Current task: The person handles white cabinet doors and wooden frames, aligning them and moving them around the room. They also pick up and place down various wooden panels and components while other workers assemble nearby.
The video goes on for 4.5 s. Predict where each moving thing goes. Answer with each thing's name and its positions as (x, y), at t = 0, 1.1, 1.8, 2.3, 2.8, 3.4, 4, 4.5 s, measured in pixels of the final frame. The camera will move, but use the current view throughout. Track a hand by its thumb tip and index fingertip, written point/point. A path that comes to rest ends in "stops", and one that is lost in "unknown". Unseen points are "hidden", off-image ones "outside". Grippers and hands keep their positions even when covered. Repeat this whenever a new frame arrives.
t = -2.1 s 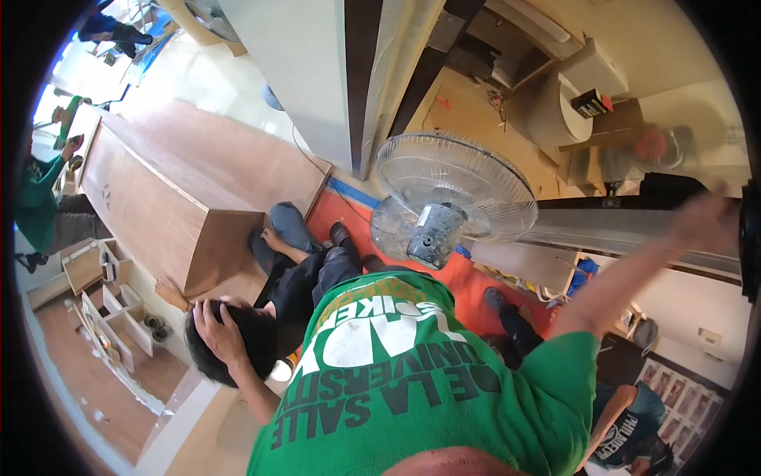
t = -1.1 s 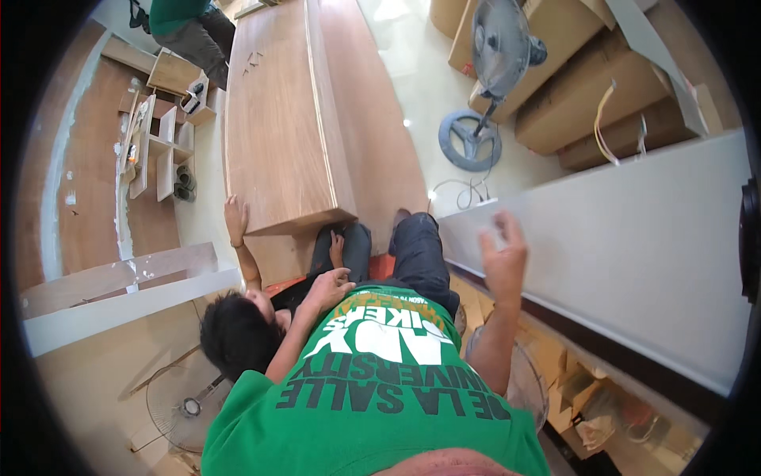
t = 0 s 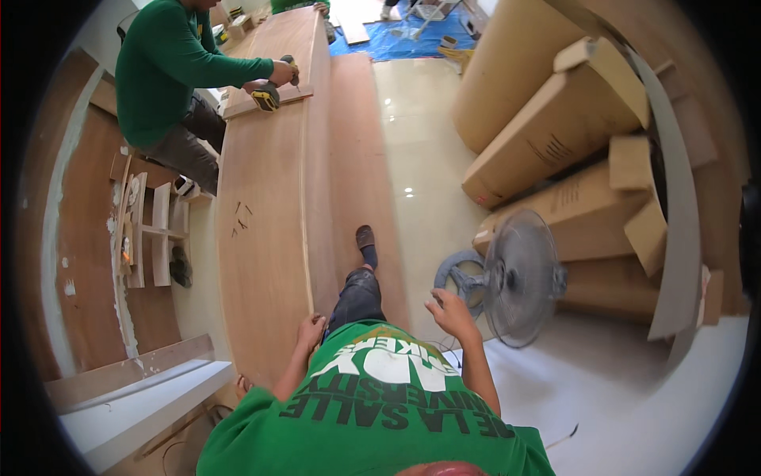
left hand: (325, 319)/(322, 316) (375, 100)/(374, 107) (360, 16)/(360, 20) (367, 19)/(367, 23) outside outside outside outside
right hand: (429, 305)/(435, 293) (449, 50)/(450, 49) (455, 39)/(461, 44) outside (419, 10)/(422, 14) outside outside outside

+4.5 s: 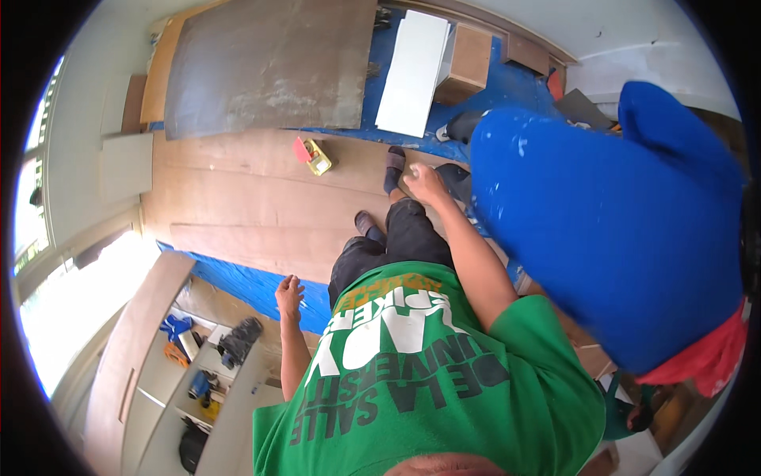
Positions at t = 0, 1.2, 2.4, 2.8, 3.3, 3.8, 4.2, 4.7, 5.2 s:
wooden drawer box with white interior: (464, 63) (464, 63) (486, 93) (508, 122) (478, 205) (410, 282) (388, 267) (373, 222) (371, 214)
left hand: (295, 277)/(294, 276) (449, 88)/(442, 82) (487, 76)/(464, 75) (500, 133)/(485, 132) (465, 219)/(453, 213) (389, 270)/(386, 258) (366, 246)/(360, 234) (354, 212)/(348, 205) (352, 154)/(345, 149)
right hand: (405, 175)/(413, 164) (388, 214)/(410, 207) (398, 211)/(426, 207) (396, 211)/(423, 209) (437, 283)/(433, 280) (374, 286)/(388, 292) (356, 265)/(368, 268) (339, 239)/(348, 241) (488, 279)/(495, 270)

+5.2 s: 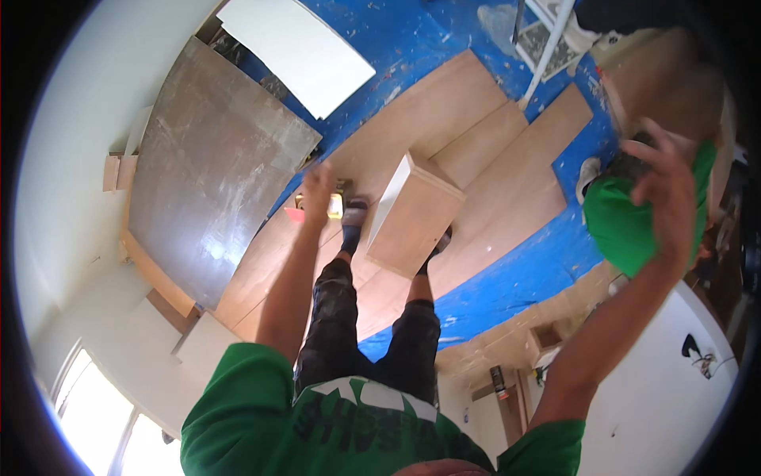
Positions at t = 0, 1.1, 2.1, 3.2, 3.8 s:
stack of white laminate sheets: (295, 52) (327, 125) (360, 176) (443, 292) (397, 270)
left hand: (332, 168)/(326, 169) (323, 199)/(326, 188) (267, 201)/(286, 176) (312, 406)/(329, 379) (273, 371)/(322, 346)
right hand: (654, 167)/(644, 139) (387, 195)/(385, 183) (479, 340)/(494, 320) (497, 435)/(511, 422) (460, 443)/(478, 433)

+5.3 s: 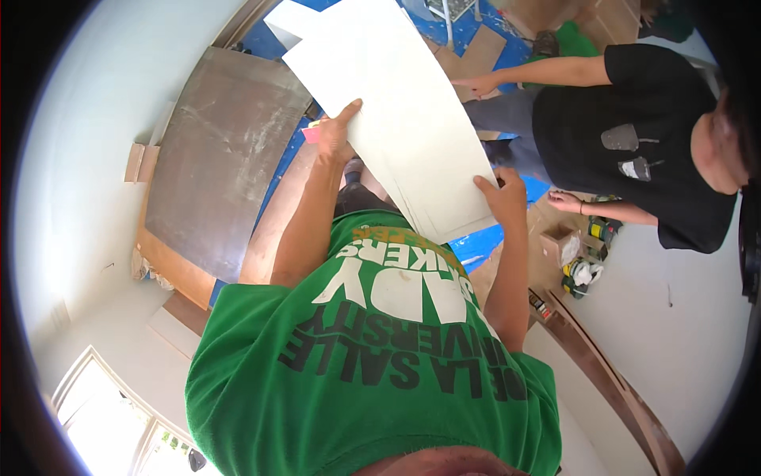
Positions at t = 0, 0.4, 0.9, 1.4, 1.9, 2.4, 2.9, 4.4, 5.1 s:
stack of white laminate sheets: (395, 119) (334, 145) (327, 164) (364, 180) (365, 186) (345, 171) (266, 158) (267, 176) (255, 108)
long white laminate sheet: hidden hidden hidden (444, 114) (467, 126) (457, 109) (389, 69) (333, 21) (345, 23)
left hand: (359, 102)/(357, 94) (292, 156)/(297, 147) (285, 175)/(295, 163) (335, 176)/(335, 164) (303, 193)/(313, 181) (303, 168)/(303, 162) (220, 170)/(225, 163) (263, 186)/(261, 188) (245, 118)/(244, 121)
right hand: (477, 180)/(488, 177) (419, 182)/(429, 166) (422, 190)/(428, 175) (516, 157)/(511, 141) (527, 143)/(519, 131) (516, 154)/(513, 139) (415, 102)/(407, 102) (317, 37)/(317, 34) (343, 25)/(334, 23)

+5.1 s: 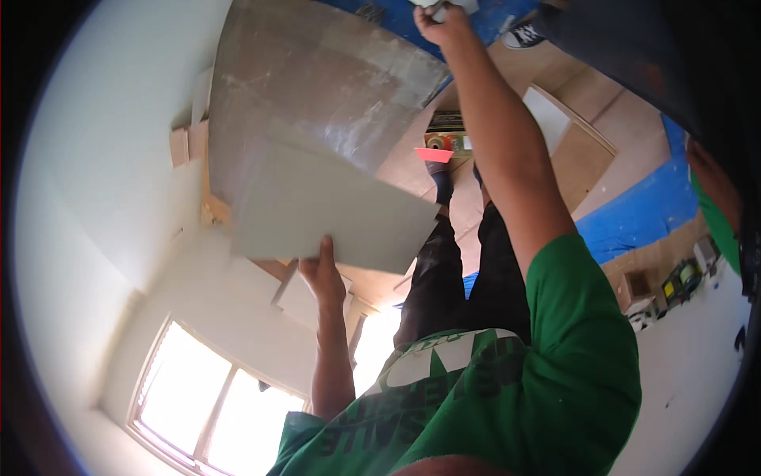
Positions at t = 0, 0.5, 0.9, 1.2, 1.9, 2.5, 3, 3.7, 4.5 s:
stack of white laminate sheets: (333, 208) (343, 198) (393, 212) (476, 210) (520, 156) (500, 199) (464, 242) (491, 230) (488, 236)
long white laminate sheet: (449, 6) outside stops
short white laminate sheet: hidden hidden hidden hidden hidden (574, 65) (555, 95) stops
left hand: (325, 239)/(324, 233) (320, 223)/(319, 212) (351, 224)/(346, 211) (436, 188)/(436, 176) (478, 122)/(485, 124) (469, 171)/(482, 181) (434, 224)/(443, 233) (462, 211)/(468, 216) (456, 214)/(465, 215)
right hand: (443, 2)/outside (416, 21)/(402, 28) (478, 215)/(482, 205) (560, 261)/(564, 227) (576, 249)/(571, 230) (638, 121)/(629, 108) (588, 126)/(580, 118) (587, 128)/(576, 117) (592, 118)/(580, 108)

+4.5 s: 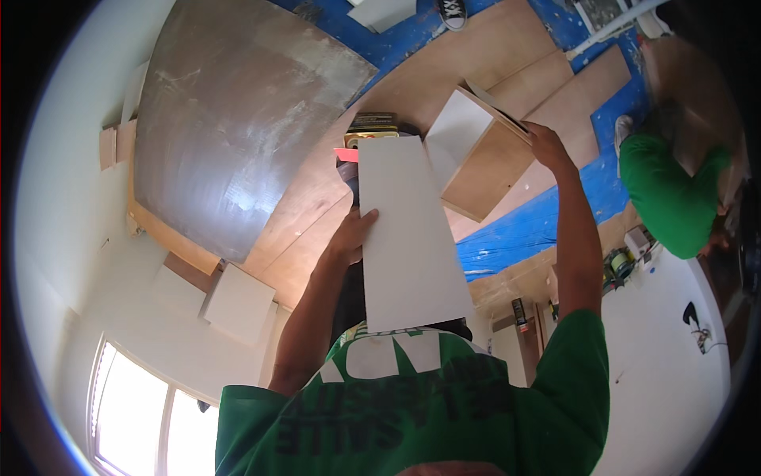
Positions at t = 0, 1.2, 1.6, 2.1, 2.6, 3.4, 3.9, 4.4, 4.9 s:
stack of white laminate sheets: (408, 236) (314, 267) (278, 283) (299, 316) (284, 270) (347, 296) (461, 336) (511, 342) (475, 336)
left hand: (376, 211)/(385, 212) (289, 263)/(296, 244) (258, 291)/(262, 278) (284, 327)/(291, 318) (268, 280)/(275, 267) (323, 279)/(332, 257) (456, 323)/(466, 301) (470, 312)/(464, 297) (429, 231)/(424, 226)
right hand: (531, 133)/(520, 122) (337, 384)/(329, 363) (372, 95)/(397, 58) (225, 8)/outside (301, 255)/(321, 243) (382, 345)/(396, 310) (464, 377)/(484, 351) (494, 369)/(507, 353) (473, 348)/(471, 346)

